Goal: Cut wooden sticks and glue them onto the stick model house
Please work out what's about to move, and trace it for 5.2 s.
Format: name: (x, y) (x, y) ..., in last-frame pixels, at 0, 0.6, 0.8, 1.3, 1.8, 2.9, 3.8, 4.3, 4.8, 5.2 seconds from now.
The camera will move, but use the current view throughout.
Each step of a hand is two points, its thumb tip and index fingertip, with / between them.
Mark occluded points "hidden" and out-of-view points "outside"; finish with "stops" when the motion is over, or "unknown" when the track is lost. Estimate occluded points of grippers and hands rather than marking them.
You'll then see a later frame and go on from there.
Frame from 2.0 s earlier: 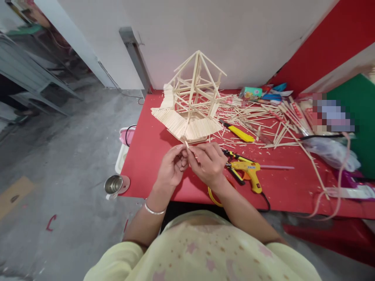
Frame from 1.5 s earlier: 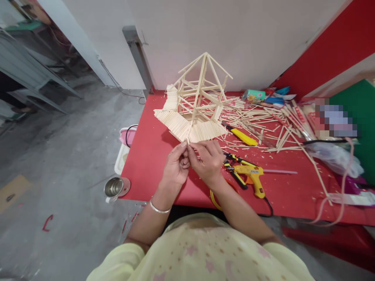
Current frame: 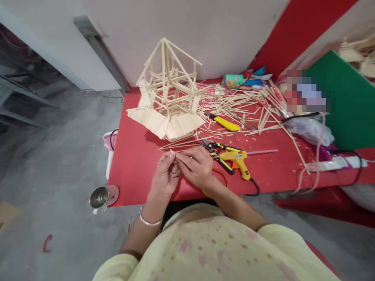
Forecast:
short wooden stick piece: (174, 153) (201, 159) (205, 161) (206, 164) (202, 160) (207, 154) (193, 155) (196, 160) (200, 160) (203, 161)
yellow hot glue gun: (237, 159) (237, 158) (236, 157) (264, 146) stops
black and yellow snips: (216, 151) (216, 151) (216, 151) (216, 151) (218, 152) (230, 161) stops
scissors with yellow and red handles: (218, 176) (218, 176) (218, 176) (218, 176) (218, 176) (218, 176) (207, 174) (211, 172) (213, 172) (213, 175)
left hand: (174, 153)/(173, 159) (205, 164)/(201, 161) (209, 166)/(205, 164) (210, 168)/(207, 167) (205, 164)/(203, 163) (212, 158)/(208, 158) (196, 158)/(194, 158) (202, 159)/(199, 160) (205, 160)/(205, 164) (209, 162)/(207, 168)
right hand: (181, 160)/(176, 156) (245, 169)/(249, 164) (245, 168)/(247, 163) (270, 152)/(273, 148) (224, 166)/(229, 146) (230, 180)/(237, 159) (215, 183)/(212, 165) (207, 177)/(212, 163) (207, 176)/(210, 162) (213, 182)/(208, 168)

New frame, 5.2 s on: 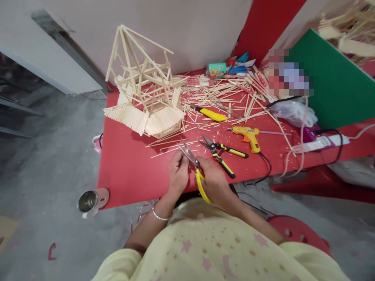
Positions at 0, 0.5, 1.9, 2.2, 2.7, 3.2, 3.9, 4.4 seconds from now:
short wooden stick piece: (186, 154) (191, 155) (187, 158) (186, 157) (184, 159) (182, 156) (170, 151) (156, 150)
scissors with yellow and red handles: (197, 166) (199, 170) (198, 172) (198, 172) (196, 173) (194, 172) (203, 158) (203, 158)
left hand: (191, 154)/(190, 161) (194, 157)/(194, 164) (189, 158)/(192, 165) (190, 157)/(192, 164) (187, 158)/(190, 165) (183, 157)/(185, 165) (168, 153)/(172, 154) (152, 149)/(158, 155)
right hand: (199, 173)/(194, 160) (201, 175)/(195, 167) (201, 178)/(196, 171) (200, 176)/(195, 167) (198, 178)/(194, 169) (194, 178)/(191, 169) (178, 161)/(171, 153) (163, 156)/(155, 153)

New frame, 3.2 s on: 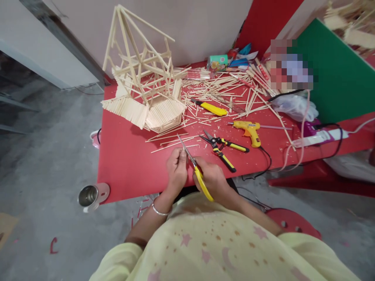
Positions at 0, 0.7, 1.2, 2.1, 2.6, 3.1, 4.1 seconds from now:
short wooden stick piece: (183, 150) (171, 145) (158, 143) (146, 126) (146, 126) (144, 125) (143, 128)
scissors with yellow and red handles: (196, 166) (204, 152) stops
left hand: (185, 150)/(187, 159) (170, 146)/(174, 148) (153, 143)/(159, 149) (141, 132)/(147, 133) stops
right hand: (195, 172)/(192, 163) (179, 155)/(172, 147) (165, 149)/(156, 147) (150, 132)/(148, 128) (149, 131)/(148, 128) (151, 132)/(145, 126) (150, 135)/(144, 130)

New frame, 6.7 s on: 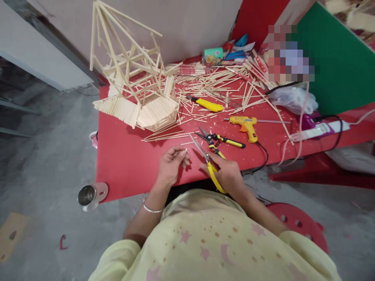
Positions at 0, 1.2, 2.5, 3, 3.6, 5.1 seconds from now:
short wooden stick piece: (186, 151) (176, 152) (172, 151) (169, 149) (167, 153) (184, 152)
scissors with yellow and red handles: (209, 162) (191, 161) (188, 163) (185, 164) (184, 164) (206, 154)
left hand: (188, 151)/(185, 151) (180, 151)/(180, 154) (177, 152)/(176, 155) (173, 152)/(173, 155) (171, 154)/(171, 160) (185, 151)/(187, 158)
right hand: (202, 164)/(204, 155) (189, 170)/(191, 153) (185, 172)/(185, 158) (182, 173)/(184, 161) (180, 174)/(184, 161) (194, 160)/(197, 146)

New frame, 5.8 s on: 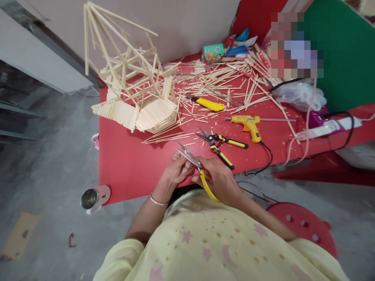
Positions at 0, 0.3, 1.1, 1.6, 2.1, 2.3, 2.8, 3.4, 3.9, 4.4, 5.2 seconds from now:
short wooden stick piece: (185, 155) (185, 154) (184, 160) (171, 152) (150, 145) (141, 143) (137, 132) (138, 129) (159, 146) (174, 159) (176, 149)
scissors with yellow and red handles: (200, 167) (200, 168) (200, 170) (193, 160) (188, 158) (188, 158) (188, 158) (188, 158) (188, 158) (178, 154) (196, 157)
left hand: (188, 154)/(186, 163) (189, 154)/(187, 161) (189, 159)/(185, 168) (171, 151)/(172, 154) (144, 145)/(145, 151) (134, 143)/(136, 148) (129, 136)/(134, 137) (132, 136)/(135, 137) (132, 138)/(137, 136) (166, 150)/(164, 150) (177, 149)/(176, 148)
right hand: (194, 176)/(195, 161) (195, 177)/(194, 161) (193, 178)/(196, 165) (196, 163)/(197, 152) (154, 157)/(146, 154) (148, 153)/(137, 149) (140, 141)/(133, 136) (139, 136)/(137, 131) (144, 135)/(139, 129) (186, 149)/(186, 146) (202, 165)/(203, 149)

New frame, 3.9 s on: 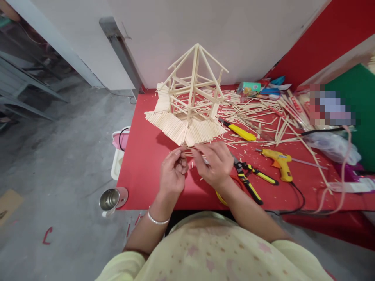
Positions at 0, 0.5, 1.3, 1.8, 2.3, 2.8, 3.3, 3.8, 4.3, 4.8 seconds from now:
short wooden stick piece: (195, 163) (202, 178) (211, 170) (223, 176) (223, 177) (223, 177) (220, 177) (219, 173) (216, 178) (190, 153)
scissors with yellow and red handles: (229, 186) (218, 178) (231, 183) (240, 191) (240, 190) (236, 191) (231, 190) (231, 191) (231, 177) (246, 192)
left hand: (180, 151)/(183, 150) (195, 167)/(194, 167) (215, 171)/(211, 169) (233, 177)/(225, 174) (228, 177)/(227, 176) (225, 179)/(229, 182) (222, 178)/(223, 178) (225, 177)/(219, 172) (220, 177)/(212, 176) (186, 156)/(187, 153)
right hand: (197, 153)/(195, 146) (224, 173)/(222, 170) (233, 193)/(235, 176) (232, 195)/(236, 179) (231, 193)/(236, 179) (227, 196)/(231, 181) (224, 194)/(227, 182) (225, 192)/(228, 184) (228, 186)/(222, 177) (197, 162)/(192, 156)

